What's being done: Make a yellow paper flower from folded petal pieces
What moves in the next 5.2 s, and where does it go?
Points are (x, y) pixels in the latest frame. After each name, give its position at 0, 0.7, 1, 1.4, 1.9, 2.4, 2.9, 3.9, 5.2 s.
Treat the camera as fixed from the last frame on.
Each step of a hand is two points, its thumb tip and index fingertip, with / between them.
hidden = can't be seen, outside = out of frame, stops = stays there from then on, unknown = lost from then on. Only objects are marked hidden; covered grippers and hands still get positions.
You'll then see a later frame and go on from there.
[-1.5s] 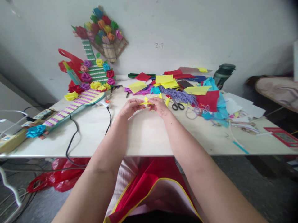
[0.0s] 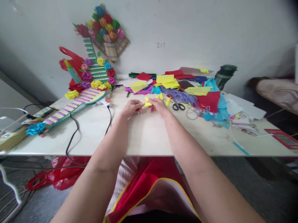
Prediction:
yellow paper petal piece: (147, 105) (147, 105) (148, 104) (147, 106) (145, 103) (142, 101) (144, 104) (141, 102) (144, 101)
left hand: (145, 105)/(143, 107) (146, 105)/(143, 107) (145, 104)/(143, 107) (146, 105)/(144, 107) (142, 101)/(139, 105) (145, 101)/(146, 104) (145, 100)/(143, 104) (143, 98)/(141, 102) (143, 97)/(143, 103)
right hand: (147, 100)/(148, 103) (147, 102)/(150, 105) (149, 99)/(149, 103) (146, 102)/(147, 104) (148, 101)/(149, 103) (146, 100)/(146, 102) (142, 103)/(143, 107) (144, 106)/(144, 107) (143, 102)/(144, 106)

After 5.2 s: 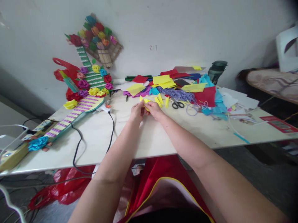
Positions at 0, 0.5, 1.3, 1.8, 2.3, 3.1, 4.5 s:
right hand: (143, 104)/(144, 108) (142, 105)/(145, 109) (145, 98)/(141, 107) (142, 103)/(143, 108) (143, 104)/(143, 108) (142, 104)/(143, 108) (142, 107)/(143, 109)

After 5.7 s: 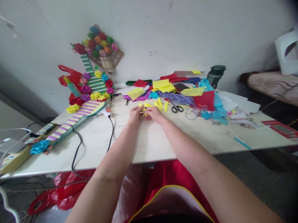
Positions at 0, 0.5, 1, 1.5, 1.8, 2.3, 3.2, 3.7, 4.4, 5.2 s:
yellow paper petal piece: (143, 110) (143, 111) (142, 107) (138, 105) (136, 104) (137, 103) (139, 106) (134, 103) (138, 103) (140, 106)
yellow paper petal piece: (157, 105) (157, 105) (157, 105) (157, 105) (157, 105) (157, 105) (149, 100) (140, 101) (141, 101) (143, 107)
left hand: (144, 105)/(141, 109) (141, 104)/(143, 107) (142, 105)/(144, 108) (139, 103)/(140, 106) (137, 102)/(139, 105) (138, 103)/(139, 106) (139, 105)/(139, 107) (132, 102)/(134, 101) (136, 102)/(138, 102) (140, 104)/(139, 106)
right hand: (142, 111)/(143, 113) (140, 111)/(142, 114) (142, 109)/(143, 112) (142, 111)/(142, 114) (146, 107)/(146, 110) (162, 99)/(160, 96) (155, 107)/(151, 105) (147, 107)/(143, 103) (145, 109)/(141, 106) (146, 106)/(144, 105)

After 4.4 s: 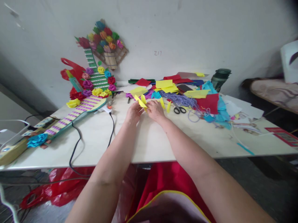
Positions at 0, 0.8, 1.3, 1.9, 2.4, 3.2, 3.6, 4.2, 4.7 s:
yellow paper petal piece: (140, 102) (143, 105) (146, 109) (146, 109) (146, 110) (147, 106) (148, 107) (145, 111) (144, 111)
yellow paper petal piece: (144, 100) (146, 107) (148, 109) (147, 106) (147, 103) (150, 103) (152, 103) (150, 104) (149, 103)
left hand: (139, 101)/(140, 101) (142, 103)/(141, 105) (146, 105)/(144, 107) (144, 107)/(144, 108) (145, 107)/(145, 107) (145, 108)/(146, 107) (147, 107)/(147, 107) (146, 105)/(145, 105) (148, 107)/(146, 109)
right hand: (147, 109)/(143, 106) (148, 106)/(146, 104) (149, 107)/(148, 109) stops

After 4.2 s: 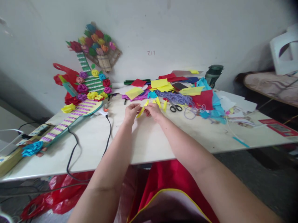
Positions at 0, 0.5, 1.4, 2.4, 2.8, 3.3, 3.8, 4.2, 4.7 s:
yellow paper petal piece: (141, 111) (140, 111) (141, 111) (145, 109) (142, 112) (143, 112) (145, 109) (148, 110) (142, 111)
yellow paper petal piece: (145, 105) (144, 103) (144, 103) (149, 103) (147, 104) (148, 104) (149, 108) (149, 109) (146, 104)
left hand: (141, 105)/(141, 106) (144, 108)/(142, 110) (145, 107)/(143, 107) (148, 111)/(146, 105) (144, 109)/(143, 111) (147, 109)/(143, 111) (147, 112)/(147, 105) (146, 107)/(146, 109) (147, 107)/(145, 110)
right hand: (144, 107)/(145, 109) (144, 106)/(145, 109) (145, 105)/(144, 106) (146, 105)/(149, 108) (143, 105)/(149, 110) (144, 103)/(149, 107) (147, 102)/(152, 106) (147, 102)/(151, 106) (144, 102)/(148, 106)

